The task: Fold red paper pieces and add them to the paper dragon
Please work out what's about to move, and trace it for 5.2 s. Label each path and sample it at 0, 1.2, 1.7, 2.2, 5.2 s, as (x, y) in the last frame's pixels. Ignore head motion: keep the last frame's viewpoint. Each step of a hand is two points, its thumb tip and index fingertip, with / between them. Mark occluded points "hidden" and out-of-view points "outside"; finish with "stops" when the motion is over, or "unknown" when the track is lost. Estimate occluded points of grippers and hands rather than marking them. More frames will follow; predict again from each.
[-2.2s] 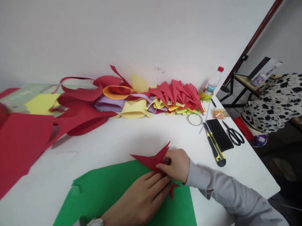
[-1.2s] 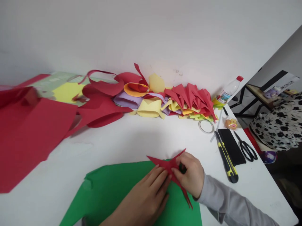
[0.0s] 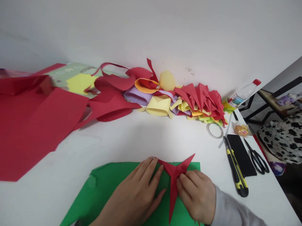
red pointed origami paper piece: (175, 173) (177, 173) (180, 174) (178, 182) (174, 179)
left hand: (161, 186)/(162, 168) (161, 184)/(164, 167) (163, 184)/(164, 170) (165, 190)/(177, 190) (149, 174)/(156, 174)
right hand: (180, 188)/(175, 186) (184, 186)/(177, 182) (183, 181)/(185, 172) (187, 208)/(179, 190) (181, 191)/(176, 192)

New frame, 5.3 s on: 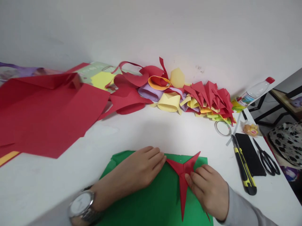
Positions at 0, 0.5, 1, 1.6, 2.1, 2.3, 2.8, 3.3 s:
red pointed origami paper piece: (183, 169) (184, 171) (184, 171) (186, 170) (185, 170) (184, 170) (185, 169) (190, 170)
left hand: (161, 163)/(166, 164) (163, 169)/(161, 171) (161, 168)/(156, 171) (174, 180)/(171, 180) (174, 176)/(167, 181) (170, 172)/(164, 177) (173, 171)/(166, 175) (182, 169)/(181, 172)
right hand: (189, 181)/(186, 183) (190, 180)/(185, 179) (188, 187)/(181, 178) (188, 181)/(182, 178) (186, 182)/(180, 177) (187, 183)/(180, 176) (190, 170)/(187, 169) (190, 169)/(187, 170)

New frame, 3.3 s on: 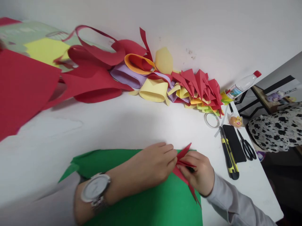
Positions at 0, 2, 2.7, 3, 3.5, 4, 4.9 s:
red pointed origami paper piece: (179, 165) (178, 165) (174, 163) (175, 163) (174, 163) stops
left hand: (170, 164)/(169, 168) (167, 184)/(169, 180) (164, 194)/(169, 176) (166, 178)/(172, 169) (165, 179)/(168, 174) (163, 187)/(170, 169) (159, 184)/(164, 163)
right hand: (180, 164)/(176, 165) (184, 176)/(183, 186) (181, 183)/(173, 174) (183, 180)/(173, 168) (173, 179)/(170, 179) (179, 179)/(169, 174) (180, 175)/(171, 171)

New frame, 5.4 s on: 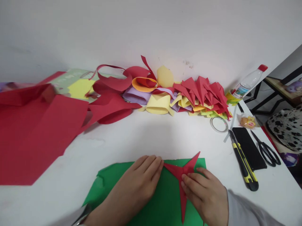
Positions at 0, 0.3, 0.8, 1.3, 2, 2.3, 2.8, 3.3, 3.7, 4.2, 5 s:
red pointed origami paper piece: (182, 172) (182, 171) (182, 172) (181, 173) (181, 173) (181, 173) (181, 173) (180, 173) (181, 173) (186, 176) (188, 176)
left hand: (151, 172)/(162, 166) (152, 172)/(160, 166) (169, 192)/(172, 173) (171, 196)/(172, 175) (171, 197)/(172, 174) (174, 197)/(174, 173) (173, 193)/(171, 172) (169, 195)/(152, 166) (174, 204)/(173, 173) (175, 207)/(182, 178) (175, 208)/(180, 179)
right hand: (187, 187)/(178, 184) (187, 186)/(179, 183) (186, 187)/(178, 184) (187, 185)/(179, 182) (187, 188)/(178, 184) (186, 189)/(178, 185) (185, 189)/(178, 185) (185, 188)/(178, 185) (186, 191)/(181, 186) (199, 189)/(194, 191) (197, 181)/(192, 180)

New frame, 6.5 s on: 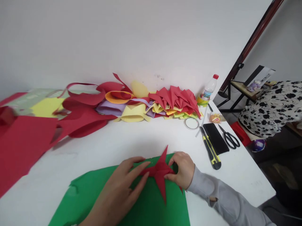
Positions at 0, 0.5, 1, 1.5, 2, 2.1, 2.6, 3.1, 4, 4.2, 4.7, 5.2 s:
red pointed origami paper piece: (161, 170) (161, 162) (153, 157) (151, 164) (150, 175) (150, 175) (151, 168) (156, 162) (164, 172) (164, 170) (164, 170) (164, 167)
left hand: (146, 174)/(151, 165) (165, 171)/(162, 163) (157, 162)/(155, 159) (152, 170)/(154, 165) (151, 178)/(149, 175) (151, 178)/(149, 175) (154, 175)/(154, 169) (159, 168)/(160, 166) (167, 177)/(168, 172) (166, 174)/(167, 172) (153, 158)/(155, 169) (166, 176)/(169, 170)
right hand: (164, 178)/(169, 167) (162, 173)/(172, 161) (168, 171)/(167, 168) (168, 180)/(169, 174) (169, 183)/(165, 182) (170, 185)/(164, 184) (167, 188)/(167, 182) (169, 174)/(167, 173) (164, 178)/(179, 179) (164, 176)/(182, 177) (167, 173)/(181, 176) unknown

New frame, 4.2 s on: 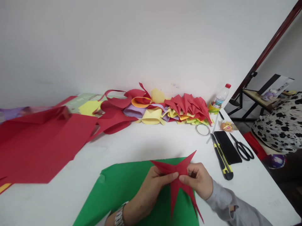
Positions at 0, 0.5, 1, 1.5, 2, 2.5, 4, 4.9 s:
red pointed origami paper piece: (178, 171) (178, 171) (178, 168) (178, 167) (180, 164) (181, 165) (170, 174) (166, 164)
left hand: (180, 174)/(181, 174) (169, 158)/(170, 169) (180, 177)/(182, 171) (179, 171)/(179, 170) (182, 177)/(177, 186) (182, 176)/(176, 184) (177, 174)/(173, 174) (173, 167)/(169, 164)

